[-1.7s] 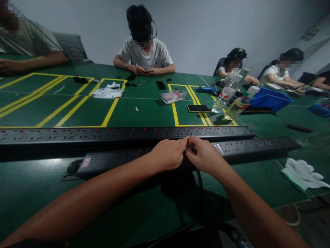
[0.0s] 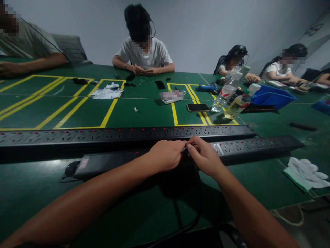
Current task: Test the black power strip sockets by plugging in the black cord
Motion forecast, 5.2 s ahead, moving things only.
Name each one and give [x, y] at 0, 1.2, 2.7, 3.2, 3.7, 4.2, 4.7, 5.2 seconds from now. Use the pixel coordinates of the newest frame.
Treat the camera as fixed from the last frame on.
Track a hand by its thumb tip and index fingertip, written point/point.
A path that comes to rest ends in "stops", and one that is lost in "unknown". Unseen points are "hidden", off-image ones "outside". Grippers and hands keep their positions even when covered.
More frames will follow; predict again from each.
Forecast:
black power cord with plug: [188, 150] [186, 150] [175, 153] [173, 154] [172, 153] [176, 155] [189, 154] [188, 148]
black power strip with wide sockets: [188, 156] [188, 157] [183, 156] [184, 157] [182, 157] [184, 155] [196, 155] [196, 153]
left hand: [183, 151]/[185, 148] [184, 148]/[185, 146] [170, 150]/[171, 152] [169, 152]/[171, 153] [168, 151]/[170, 153] [170, 151]/[173, 150] [173, 153]/[174, 149] [177, 149]/[190, 138]
right hand: [189, 145]/[188, 148] [188, 148]/[188, 150] [175, 151]/[175, 152] [173, 152]/[173, 153] [172, 152]/[171, 152] [180, 164]/[176, 144] [193, 163]/[185, 144] [191, 152]/[190, 150]

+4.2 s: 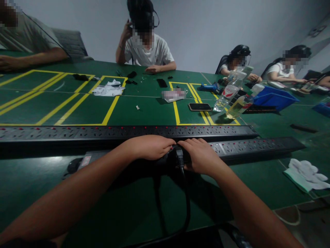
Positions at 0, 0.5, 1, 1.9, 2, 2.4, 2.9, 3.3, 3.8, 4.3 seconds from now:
black power cord with plug: [178, 154] [191, 153] [191, 148] [188, 149] [188, 149] [189, 150] [188, 147] [181, 147] [178, 151] [177, 153]
black power strip with wide sockets: [187, 154] [199, 154] stops
left hand: [173, 150]/[176, 149] [176, 152]/[177, 148] [179, 148]/[193, 138] [177, 149]/[193, 140] [177, 149]/[193, 140] [178, 149]/[194, 139] [176, 147]/[192, 136] [175, 146]/[185, 138] [175, 150]/[184, 144] [175, 153]/[181, 148]
right hand: [182, 163]/[178, 143] [195, 162]/[188, 143] [194, 151]/[192, 150] [192, 151]/[191, 152] [192, 151]/[190, 152] [190, 153]/[187, 152] [193, 146]/[191, 145] [181, 148]/[183, 149] [178, 152]/[178, 153] [174, 151]/[175, 151]

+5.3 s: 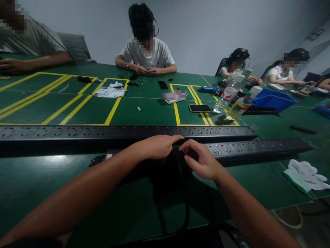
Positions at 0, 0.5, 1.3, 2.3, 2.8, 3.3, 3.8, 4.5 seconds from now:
black power cord with plug: [178, 154] [181, 154] [187, 153] [174, 157] [170, 156] [171, 157] stops
black power strip with wide sockets: [200, 154] [201, 153] [207, 155] [205, 156] [203, 156] [204, 156] stops
left hand: [175, 147]/[185, 140] [174, 147]/[180, 141] [173, 144]/[190, 140] [171, 143]/[187, 139] [174, 143]/[185, 138] [173, 145]/[185, 140] [170, 147]/[177, 152] [167, 152]/[178, 150]
right hand: [184, 157]/[179, 151] [188, 163]/[182, 144] [194, 151]/[191, 150] [173, 156]/[174, 154] [169, 154]/[170, 156] [168, 154]/[168, 155] [183, 150]/[182, 152] [182, 151]/[180, 152]

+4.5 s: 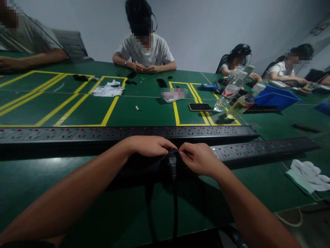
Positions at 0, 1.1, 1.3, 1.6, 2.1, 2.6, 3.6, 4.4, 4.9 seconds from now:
black power cord with plug: [172, 159] [172, 159] [172, 159] [172, 159] [177, 149] [198, 178] [198, 181] stops
black power strip with wide sockets: [207, 156] [207, 156] [207, 157] [206, 156] [206, 158] [205, 157] [208, 156] [191, 155] [164, 155]
left hand: [166, 153]/[178, 152] [165, 154]/[178, 152] [165, 154]/[179, 152] [163, 154]/[175, 154] [163, 155]/[176, 153] [164, 154]/[176, 151] [173, 178]/[181, 147] [166, 170]/[173, 147] [168, 165]/[172, 146]
right hand: [181, 153]/[180, 154] [182, 153]/[180, 153] [183, 152]/[181, 153] [173, 158]/[173, 153] [173, 151]/[173, 144] [206, 179]/[198, 170] [229, 160]/[221, 144] [219, 161]/[213, 143] [196, 160]/[190, 144]

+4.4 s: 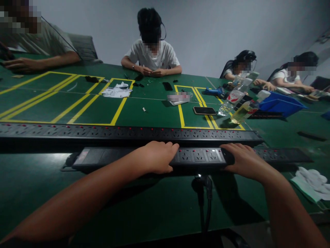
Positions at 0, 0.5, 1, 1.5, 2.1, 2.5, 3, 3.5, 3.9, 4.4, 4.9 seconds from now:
black power cord with plug: [202, 183] [202, 183] [202, 183] [202, 183] [202, 183] [202, 183] [202, 183] [202, 183] [202, 182] [219, 148] [211, 149]
black power strip with wide sockets: [196, 157] [170, 156] [167, 156] [167, 156] [168, 156] [136, 153] [131, 153] [110, 152] stops
left hand: [172, 170]/[179, 148] [175, 165]/[178, 148] [147, 144]/[153, 132] [153, 137]/[159, 121] [174, 172]/[185, 144] [168, 164]/[178, 141] [166, 164]/[176, 140] [170, 163]/[180, 141] stops
right hand: [223, 165]/[218, 147] [201, 162]/[196, 147] [198, 142]/[194, 128] [198, 135]/[195, 123] [214, 165]/[210, 146] [187, 161]/[185, 143] [214, 159]/[212, 141] [195, 158]/[193, 144] [209, 191]/[203, 173] [220, 149]/[221, 144] [207, 148]/[207, 145]

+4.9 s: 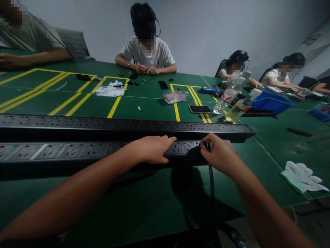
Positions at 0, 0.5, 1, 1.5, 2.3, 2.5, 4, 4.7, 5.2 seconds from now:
black power cord with plug: [206, 146] [203, 146] [202, 145] [202, 145] [202, 145] [202, 145] [193, 147] [197, 147] [200, 149]
black power strip with wide sockets: [103, 152] [103, 152] [105, 153] [107, 152] [108, 151] [108, 151] [110, 150] [112, 151] [114, 151]
left hand: [168, 161]/[177, 138] [168, 160]/[177, 139] [183, 160]/[189, 140] [196, 156]/[203, 138] [195, 156]/[205, 137] [195, 156]/[203, 136] [182, 160]/[189, 144] [185, 159]/[194, 142] [186, 160]/[196, 141]
right hand: [202, 145]/[202, 142] [202, 146]/[203, 144] [201, 143]/[202, 142] [203, 141]/[205, 143] [203, 140]/[205, 143] [201, 144]/[204, 144] [193, 143]/[196, 145] [208, 150]/[197, 141] [200, 158]/[195, 139]

